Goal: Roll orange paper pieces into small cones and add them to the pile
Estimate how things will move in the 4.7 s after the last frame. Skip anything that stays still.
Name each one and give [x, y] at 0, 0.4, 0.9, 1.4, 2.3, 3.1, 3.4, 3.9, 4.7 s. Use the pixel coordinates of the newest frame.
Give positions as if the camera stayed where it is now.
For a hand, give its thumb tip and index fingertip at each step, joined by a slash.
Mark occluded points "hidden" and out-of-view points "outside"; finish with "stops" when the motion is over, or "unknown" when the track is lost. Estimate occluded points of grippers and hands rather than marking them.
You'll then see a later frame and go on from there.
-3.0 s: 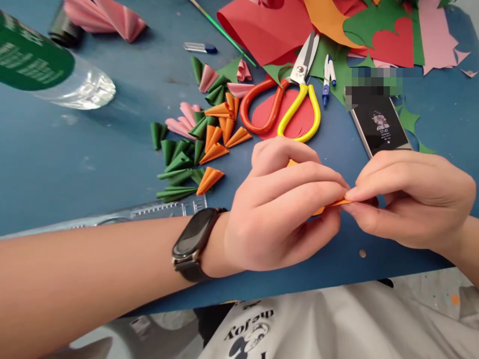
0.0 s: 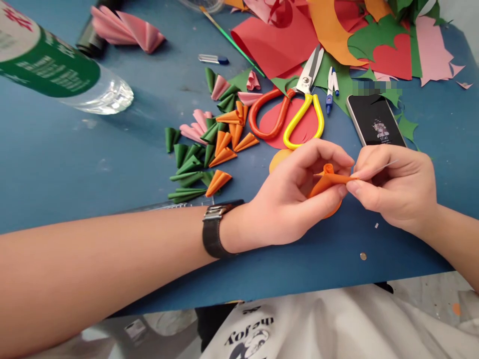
orange paper piece rolled into a cone: [328, 181] [328, 180] [326, 179] [329, 175] [330, 177] [340, 195] [346, 193] [347, 185] [342, 185]
thin metal needle: [373, 172] [367, 166] [361, 163] [356, 157] [348, 145] [315, 167] [315, 167] [315, 161] [322, 154]
left hand: [344, 192]/[349, 178] [343, 190]/[348, 176] [345, 190]/[352, 170] [347, 185]/[340, 178] [353, 189]/[352, 169] [364, 188]/[342, 179] [366, 184]/[342, 169] [362, 184]/[338, 159] [350, 181]/[337, 152]
right hand: [342, 184]/[360, 193] [342, 183]/[361, 194] [342, 185]/[346, 194] [344, 177]/[347, 184] [332, 176]/[355, 179] [347, 176]/[350, 195] [348, 177]/[356, 193] [341, 165]/[351, 182] [340, 168]/[347, 178]

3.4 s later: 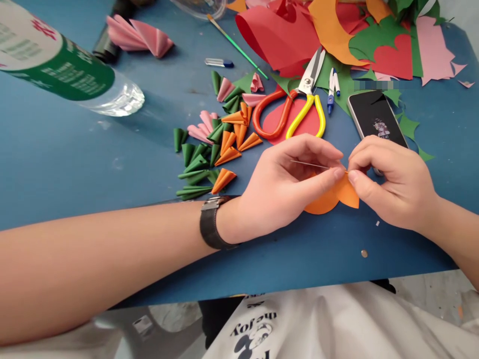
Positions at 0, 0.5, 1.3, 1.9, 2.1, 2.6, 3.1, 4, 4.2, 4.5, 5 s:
orange paper piece rolled into a cone: [347, 190] [347, 183] [342, 183] [336, 178] [338, 177] [334, 179] [335, 182] [335, 187] [336, 188] [346, 183] [350, 184]
thin metal needle: [316, 166] [316, 160] [323, 153] [345, 147] [349, 150] hidden hidden hidden hidden [312, 155] [314, 164]
left hand: [366, 181]/[342, 167] [362, 182]/[338, 157] [350, 179]/[337, 151] [352, 179]/[331, 152] [355, 183]/[333, 156] [346, 186]/[339, 164] [351, 190]/[352, 166] [366, 205]/[356, 200] [367, 171]/[340, 169] [355, 171]/[333, 168] [359, 184]/[339, 151]
right hand: [348, 175]/[356, 190] [341, 164]/[351, 180] [340, 166]/[347, 176] [336, 188]/[353, 176] [339, 183]/[338, 179] [333, 194]/[348, 194] [337, 189]/[355, 204] [339, 189]/[362, 204] [339, 178]/[352, 193] [341, 164]/[355, 183] [337, 167]/[350, 179]

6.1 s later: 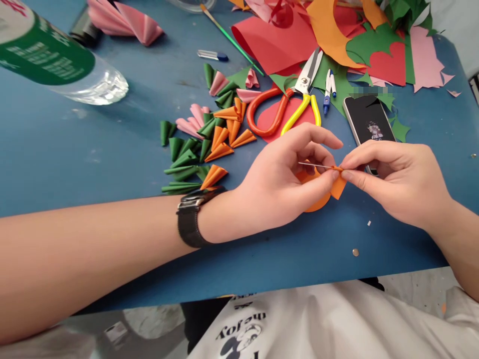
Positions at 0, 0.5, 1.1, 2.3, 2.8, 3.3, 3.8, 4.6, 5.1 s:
orange paper piece rolled into a cone: [338, 182] [333, 172] [336, 172] [333, 164] [335, 168] [335, 167] [320, 179] [328, 163] [332, 157]
thin metal needle: [317, 166] [323, 157] [317, 173] [311, 156] [309, 160] hidden hidden hidden hidden
left hand: [338, 178]/[339, 155] [344, 185]/[332, 144] [348, 185]/[345, 170] [360, 173]/[341, 162] [351, 173]/[343, 164] [336, 180]/[340, 171] [333, 180]/[336, 182] [333, 176]/[313, 158] [350, 173]/[326, 159]
right hand: [340, 172]/[340, 177] [331, 186]/[368, 178] [330, 189]/[351, 178] [340, 168]/[339, 167] [340, 172]/[342, 171] [343, 175]/[340, 179] [359, 182]/[355, 186] [336, 167]/[332, 168] [336, 164]/[338, 165]

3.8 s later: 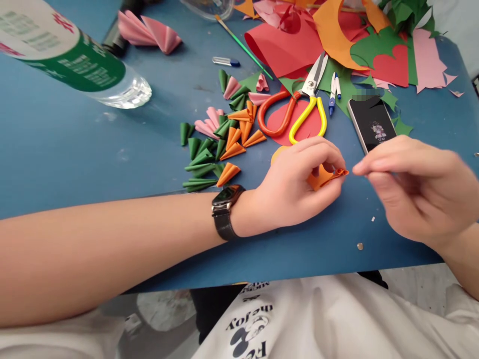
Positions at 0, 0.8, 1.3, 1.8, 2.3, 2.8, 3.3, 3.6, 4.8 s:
orange paper piece rolled into a cone: [326, 176] [333, 161] [338, 155] [338, 161] [335, 162] [337, 166] [340, 169] [340, 169] [340, 160]
left hand: [338, 177]/[341, 179] [338, 173]/[320, 156] [355, 169]/[332, 157] [348, 167]/[340, 157] [352, 175]/[347, 160] [354, 166]/[342, 162] [359, 171]/[349, 167] [356, 168]/[349, 165] [345, 171]/[349, 158]
right hand: [363, 177]/[360, 180] [341, 164]/[337, 166] [341, 162]/[343, 163] [350, 165]/[336, 172] [344, 172]/[341, 171] [344, 162]/[342, 168] [353, 164]/[351, 171] [347, 165]/[349, 170] [343, 165]/[343, 164]

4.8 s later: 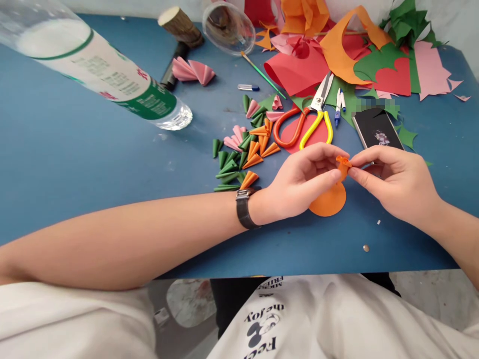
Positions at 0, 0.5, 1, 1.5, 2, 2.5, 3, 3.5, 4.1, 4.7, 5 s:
orange paper piece rolled into a cone: [343, 166] [346, 174] [344, 164] [340, 168] [334, 160] [328, 162] [327, 161] [328, 160] [331, 161] [336, 167] [335, 168]
thin metal needle: hidden hidden hidden hidden hidden [344, 174] [344, 174] [343, 177] [362, 173] [354, 161] [352, 166]
left hand: [347, 175]/[351, 164] [342, 175]/[351, 173] [345, 176]/[339, 162] [344, 181]/[344, 166] [341, 171]/[337, 154] [336, 166]/[334, 156] [335, 165]/[339, 146] [336, 167]/[339, 142] [345, 172]/[338, 146] [346, 177]/[352, 167] [346, 180]/[346, 157]
right hand: [347, 170]/[346, 169] [349, 173]/[345, 179] [347, 174]/[354, 173] [349, 177]/[354, 171] [353, 171]/[347, 165] [361, 173]/[353, 180] [360, 175]/[356, 182] [367, 171]/[361, 180] [359, 169]/[362, 157] [340, 165]/[352, 157] [343, 169]/[353, 164]

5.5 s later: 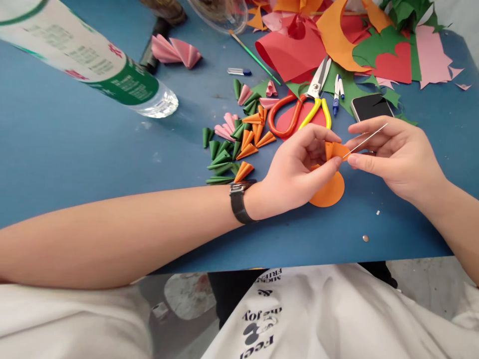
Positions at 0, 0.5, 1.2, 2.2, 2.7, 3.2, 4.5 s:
orange paper piece rolled into a cone: [336, 152] [335, 153] [329, 159] [332, 158] stops
thin metal needle: [365, 142] [362, 143] [363, 148] [359, 136] [365, 143] [361, 142] [357, 151]
left hand: [343, 164]/[339, 147] [346, 166]/[337, 149] [341, 169]/[343, 160] [342, 171]/[346, 152] [340, 170]/[341, 153] [344, 167]/[341, 153] [348, 172]/[338, 155]
right hand: [342, 162]/[350, 134] [343, 161]/[348, 143] [338, 171]/[349, 156] [334, 168]/[352, 146] [333, 171]/[348, 150] [334, 171]/[350, 146] [340, 164]/[369, 158]

